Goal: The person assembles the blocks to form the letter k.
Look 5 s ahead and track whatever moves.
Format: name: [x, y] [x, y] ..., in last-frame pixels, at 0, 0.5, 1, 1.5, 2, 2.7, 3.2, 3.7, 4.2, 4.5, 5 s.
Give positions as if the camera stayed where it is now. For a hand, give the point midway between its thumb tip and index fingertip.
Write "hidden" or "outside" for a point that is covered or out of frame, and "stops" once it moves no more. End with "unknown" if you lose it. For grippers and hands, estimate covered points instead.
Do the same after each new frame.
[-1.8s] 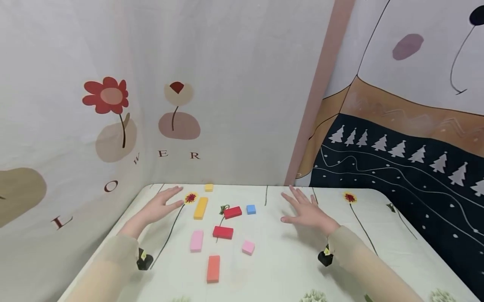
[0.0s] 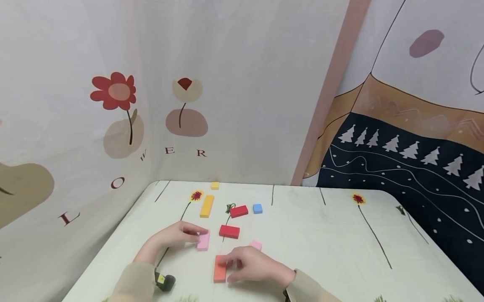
orange rectangular block: [220, 268] [219, 269] [217, 269] [213, 267] [206, 264] [202, 260] [201, 259] stops
right hand: [216, 273] [213, 273] [209, 273] [205, 272] [199, 269] [194, 264] [192, 263] stops

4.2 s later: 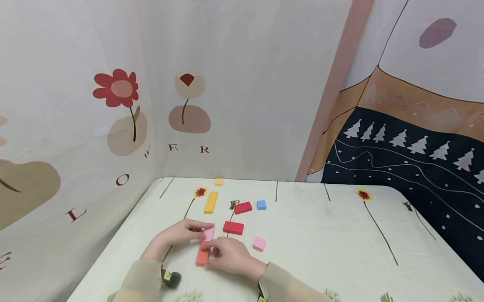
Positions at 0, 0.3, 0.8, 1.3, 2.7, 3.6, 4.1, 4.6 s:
right hand: [195, 258] [194, 257] [193, 257] [197, 254] [210, 199] [204, 201] [203, 204] [205, 205]

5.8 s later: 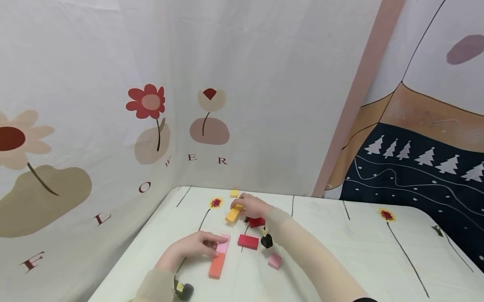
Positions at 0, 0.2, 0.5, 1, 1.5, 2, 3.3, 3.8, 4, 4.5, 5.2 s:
long yellow block: [233, 215] [234, 215] [232, 217] [232, 221] [230, 223] stops

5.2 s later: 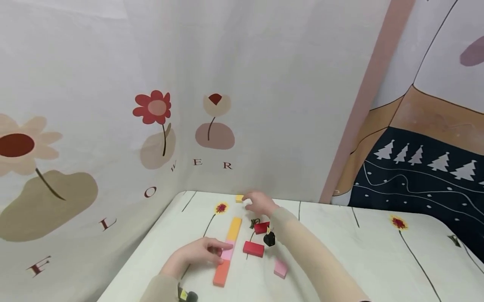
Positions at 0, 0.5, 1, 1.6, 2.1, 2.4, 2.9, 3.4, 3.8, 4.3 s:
small yellow square block: [239, 199] [239, 199] [240, 199] [240, 199] [242, 200] [243, 200] [243, 202] [242, 205] [242, 209] [240, 212]

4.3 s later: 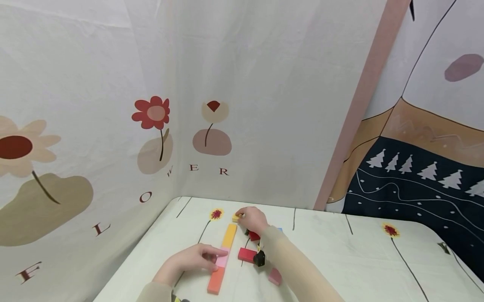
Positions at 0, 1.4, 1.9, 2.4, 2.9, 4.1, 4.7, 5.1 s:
right hand: [230, 219] [227, 221] [227, 222] [227, 223] [228, 221] [230, 223] [235, 234] [236, 250]

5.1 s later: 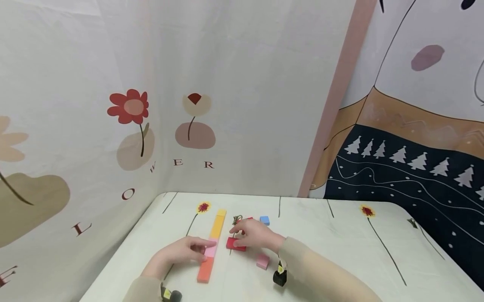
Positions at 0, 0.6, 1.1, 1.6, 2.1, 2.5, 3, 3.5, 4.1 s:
red rectangular block: [237, 244] [236, 244] [236, 244] [238, 243] [240, 241] [239, 243] [238, 245] [234, 251] [231, 256]
right hand: [224, 240] [224, 247] [225, 247] [226, 246] [228, 243] [228, 244] [226, 246] [223, 252] [219, 258]

